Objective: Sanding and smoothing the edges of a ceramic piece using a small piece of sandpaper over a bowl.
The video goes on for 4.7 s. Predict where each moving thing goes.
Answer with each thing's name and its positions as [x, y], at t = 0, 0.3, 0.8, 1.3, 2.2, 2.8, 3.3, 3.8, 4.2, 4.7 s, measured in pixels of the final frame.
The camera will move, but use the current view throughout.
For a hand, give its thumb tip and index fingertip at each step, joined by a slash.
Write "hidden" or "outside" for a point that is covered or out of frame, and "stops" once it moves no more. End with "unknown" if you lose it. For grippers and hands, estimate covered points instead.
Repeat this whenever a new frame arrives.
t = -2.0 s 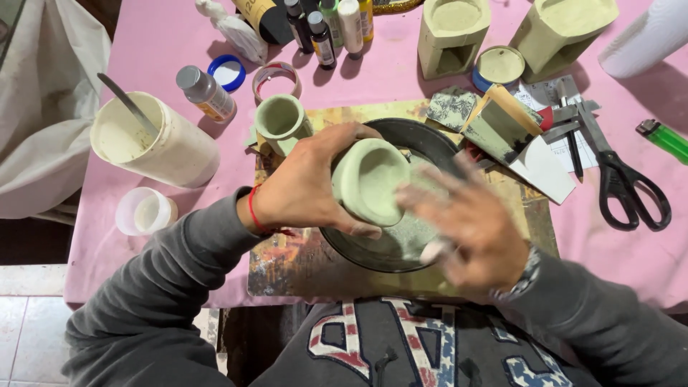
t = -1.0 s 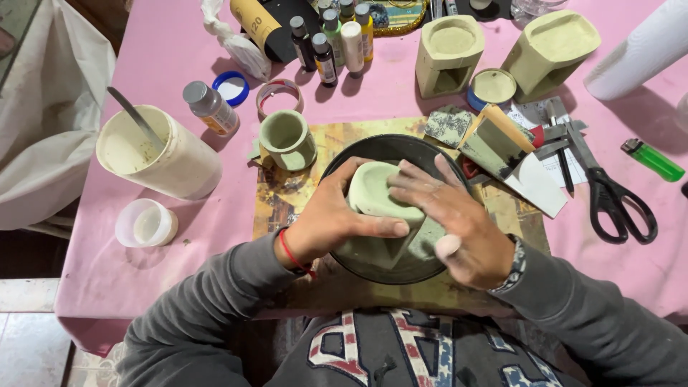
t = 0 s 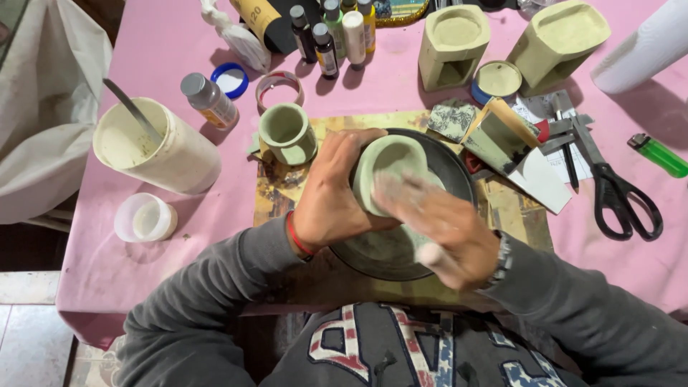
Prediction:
pale green ceramic burner: [389, 176] [382, 178] [380, 175] [372, 177] [396, 153] [400, 169] [414, 149] [399, 149] [412, 149] [410, 120]
left hand: [400, 212]/[384, 135] [396, 215]/[378, 135] [389, 213]/[378, 142] [392, 211]/[363, 142] [339, 124]/[355, 85] [400, 165]/[386, 132] [383, 167]/[361, 89] [358, 156]/[342, 99] [374, 170]/[350, 103] [423, 195]/[347, 70]
right hand: [423, 242]/[390, 178] [444, 229]/[402, 179] [421, 268]/[396, 194] [422, 221]/[431, 144] [453, 102]/[388, 114] [428, 128]/[392, 135] [477, 107]/[409, 109] [460, 116]/[405, 106] [472, 103]/[400, 105] [438, 149]/[464, 64]

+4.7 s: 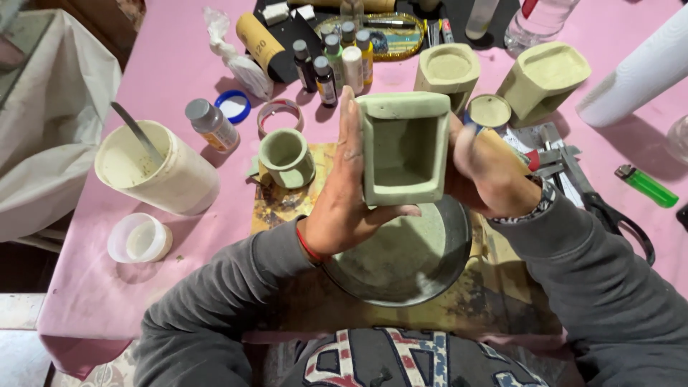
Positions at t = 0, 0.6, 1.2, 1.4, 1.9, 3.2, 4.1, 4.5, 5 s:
pale green ceramic burner: [404, 148] [402, 140] [397, 138] [393, 141] [378, 161] [387, 193] [389, 191] [378, 191] [374, 181]
left hand: [416, 216]/[350, 104] [408, 206]/[350, 107] [405, 199]/[338, 107] [409, 205]/[334, 106] [345, 162]/[342, 123] [346, 148]/[387, 154] [340, 164]/[395, 148] [318, 144]/[405, 149] [313, 147]/[382, 141]
right hand: [429, 174]/[450, 102] [425, 195]/[415, 94] [418, 189]/[410, 96] [417, 193]/[408, 100] [398, 211]/[389, 118] [407, 188]/[379, 154] [441, 129]/[388, 148] [416, 167]/[395, 135] [479, 113]/[467, 110]

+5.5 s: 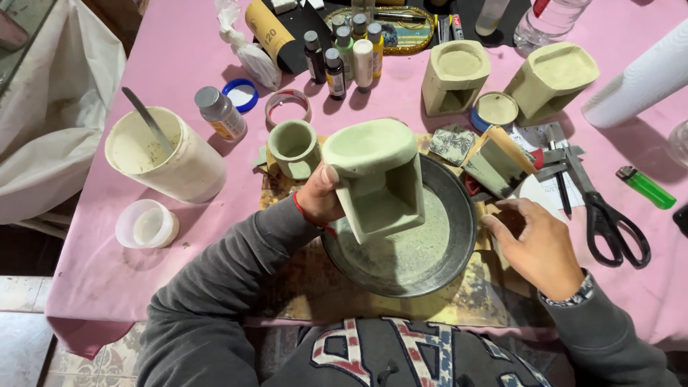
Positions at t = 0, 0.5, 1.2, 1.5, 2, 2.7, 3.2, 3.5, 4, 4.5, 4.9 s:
pale green ceramic burner: [375, 178] [386, 193] [381, 187] [382, 188] [389, 194] [392, 194] [392, 195] [391, 194] [390, 195] stops
small folded piece of sandpaper: [490, 223] [506, 222] [468, 148] [464, 144] [469, 146] [465, 151] [470, 161] [469, 161] [439, 167] [436, 179] [444, 169]
left hand: [324, 173]/[375, 139] [336, 180]/[389, 152] [338, 159]/[387, 145] [341, 162]/[391, 150] [351, 172]/[400, 153] [361, 167]/[405, 154] [366, 167]/[403, 155] [365, 161]/[398, 159] [371, 153]/[402, 161] [371, 160]/[404, 165] [367, 162]/[403, 164]
right hand: [488, 217]/[503, 202] [513, 207]/[508, 204] [473, 142]/[440, 138] [473, 140]/[441, 136] [475, 149]/[460, 139] [469, 160]/[448, 144] [468, 170]/[449, 162] [463, 185]/[452, 158] [453, 163]/[447, 144] [452, 170]/[445, 155] [447, 171]/[452, 150]

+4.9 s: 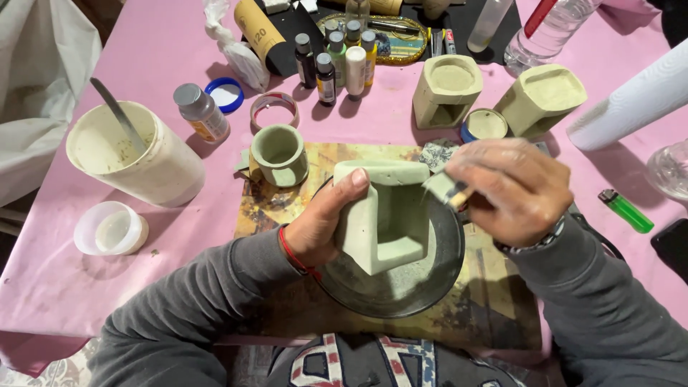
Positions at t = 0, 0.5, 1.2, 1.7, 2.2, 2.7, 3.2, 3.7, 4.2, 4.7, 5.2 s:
small folded piece of sandpaper: [446, 190] [434, 207] [454, 185] [448, 192] [463, 207] [435, 220] [457, 195] [436, 223] [446, 206] [439, 210] [435, 210]
left hand: [362, 176]/[396, 178] [362, 177]/[399, 176] [359, 177]/[399, 174] [359, 177]/[397, 176] [341, 166]/[393, 175] stops
right hand: [442, 189]/[450, 169] [437, 198]/[441, 182] [451, 175]/[455, 163] [443, 187]/[450, 171] [473, 184]/[469, 175] [448, 201]/[445, 193] [445, 197]/[460, 178] [437, 204]/[441, 200] [448, 191]/[452, 184] [436, 211]/[442, 201] [437, 213]/[437, 208]

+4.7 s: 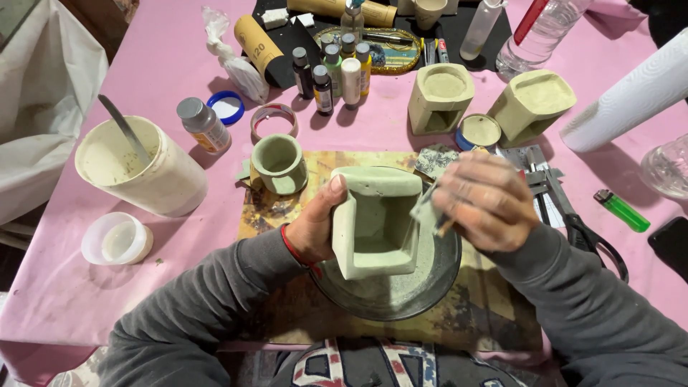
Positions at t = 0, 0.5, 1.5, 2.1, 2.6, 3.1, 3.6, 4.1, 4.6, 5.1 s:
small folded piece of sandpaper: [431, 214] [427, 214] [429, 219] [424, 229] [420, 228] [422, 222] [440, 194] [456, 206] [417, 245] [417, 248]
left hand: [336, 178]/[388, 182] [337, 180]/[388, 183] [339, 180]/[388, 184] [336, 179]/[389, 184] [340, 183]/[389, 182] [343, 182]/[390, 180] [346, 176]/[391, 179] [319, 182]/[382, 182] [327, 182]/[384, 184] [330, 180]/[384, 184]
right hand: [429, 215]/[434, 205] [430, 217]/[429, 212] [431, 215]/[426, 208] [430, 217]/[430, 211] [427, 217]/[421, 210] [427, 210]/[430, 204] [438, 183]/[440, 173] [457, 179]/[461, 174] [420, 234]/[419, 226] [417, 233]/[412, 226]

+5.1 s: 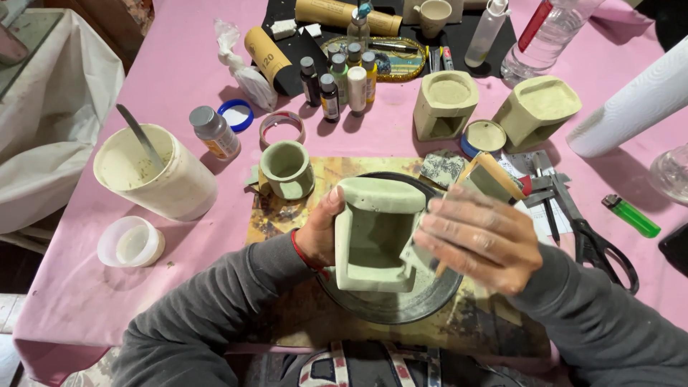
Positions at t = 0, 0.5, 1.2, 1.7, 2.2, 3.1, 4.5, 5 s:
pale green ceramic burner: [378, 234] [376, 234] [379, 236] [379, 234] [386, 231] [384, 226] [383, 219] [382, 220]
small folded piece of sandpaper: [421, 255] [453, 207] [425, 240] [440, 223] [443, 223] [434, 208] [424, 225] [432, 238]
left hand: [336, 188]/[390, 191] [331, 180]/[387, 191] [340, 184]/[393, 193] [337, 185]/[392, 192] [353, 183]/[395, 191] [355, 179]/[394, 190] [368, 226]/[384, 171] [379, 235]/[380, 172]
right hand: [421, 240]/[416, 233] [452, 194]/[452, 192] [423, 253]/[425, 235] [433, 228]/[433, 226] [453, 213]/[458, 196] [462, 194]/[446, 186] [433, 229]/[437, 206] [423, 237]/[427, 213]

